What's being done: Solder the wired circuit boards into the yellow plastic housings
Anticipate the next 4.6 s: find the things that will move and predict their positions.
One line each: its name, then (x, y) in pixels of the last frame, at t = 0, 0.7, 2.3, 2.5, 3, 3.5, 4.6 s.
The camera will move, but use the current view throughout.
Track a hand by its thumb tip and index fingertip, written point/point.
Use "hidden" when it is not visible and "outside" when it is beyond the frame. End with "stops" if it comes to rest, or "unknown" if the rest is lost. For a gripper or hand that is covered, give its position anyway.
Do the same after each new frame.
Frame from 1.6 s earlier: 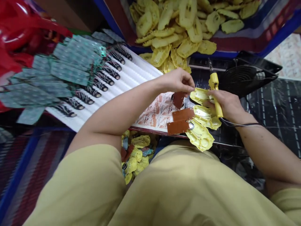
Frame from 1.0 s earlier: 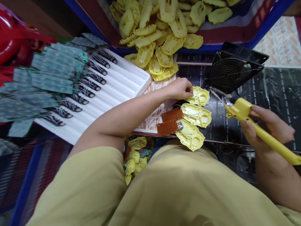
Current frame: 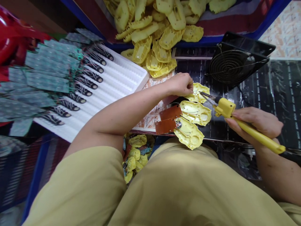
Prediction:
yellow soldering gun: (233, 115) (230, 115) (233, 108) (234, 107) (257, 119) (261, 125) hidden
yellow plastic housing: (198, 93) (197, 92) (197, 93) (198, 93) (191, 92) stops
left hand: (188, 93)/(189, 94) (187, 95)/(189, 95) (188, 93)/(191, 92) (188, 92)/(190, 92) (178, 91)/(177, 84) (171, 128)/(178, 99) (168, 104)/(165, 103)
right hand: (221, 117)/(232, 120) (220, 117)/(229, 117) (221, 114)/(231, 113) (223, 113)/(231, 112) (246, 121)/(264, 112) (254, 130)/(272, 125) unknown

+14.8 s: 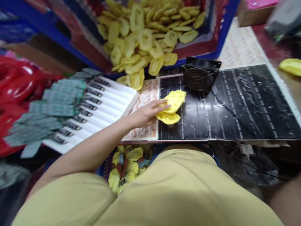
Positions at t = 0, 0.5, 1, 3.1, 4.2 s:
yellow soldering gun: hidden (219, 109) (205, 114) (194, 112) (229, 136)
yellow plastic housing: (166, 108) (170, 112) (166, 107) (161, 99) (161, 99)
yellow plastic housing: (174, 100) (185, 109) (189, 115) (168, 112) (168, 112)
yellow plastic housing: (168, 117) (173, 125) (171, 123) (181, 129) (176, 128)
left hand: (157, 113)/(169, 105) (169, 123)/(173, 110) (164, 110)/(173, 99) (66, 71)/(75, 79) (168, 125)/(171, 128)

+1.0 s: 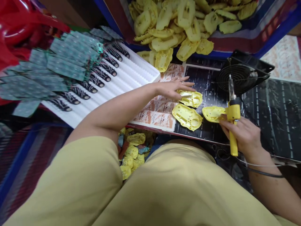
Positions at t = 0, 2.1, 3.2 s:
yellow soldering gun: (233, 117) (222, 112) (260, 146)
yellow plastic housing: (190, 99) (187, 89) (187, 89)
yellow plastic housing: (214, 114) (192, 105) (192, 105)
yellow plastic housing: (187, 117) (198, 125) (194, 123)
left hand: (186, 102)/(195, 93) (97, 19)/(101, 35) (186, 118)/(188, 121)
right hand: (222, 124)/(219, 122) (206, 127)/(208, 116) (248, 153)/(268, 141)

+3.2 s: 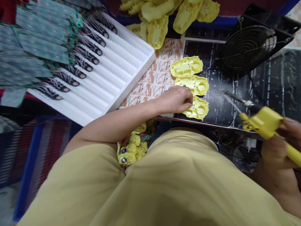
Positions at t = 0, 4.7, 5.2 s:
left hand: (186, 103)/(188, 106) (192, 107)/(191, 108) (82, 45)/(80, 45)

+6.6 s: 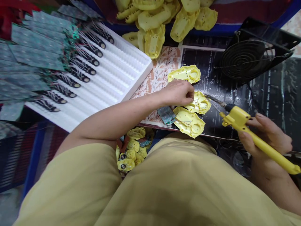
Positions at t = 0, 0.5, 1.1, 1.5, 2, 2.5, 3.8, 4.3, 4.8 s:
yellow soldering gun: (244, 126) (232, 123) (232, 122) (242, 120) (244, 124) (245, 126) hidden hidden (222, 75)
wired green circuit board: hidden hidden hidden hidden (176, 94) hidden (168, 90) (173, 93) (173, 93)
left hand: (187, 99)/(190, 102) (187, 99)/(190, 101) (188, 99)/(190, 100) (189, 99)/(191, 100) (184, 92)/(185, 80) (187, 95)/(189, 95) (189, 100)/(192, 105) (135, 59)/(142, 58) (63, 34)/(70, 46)
right hand: (236, 128)/(250, 115) (224, 126)/(230, 129) (227, 127)/(232, 127) (235, 124)/(243, 119) (236, 128)/(243, 126) (236, 131)/(248, 123) unknown

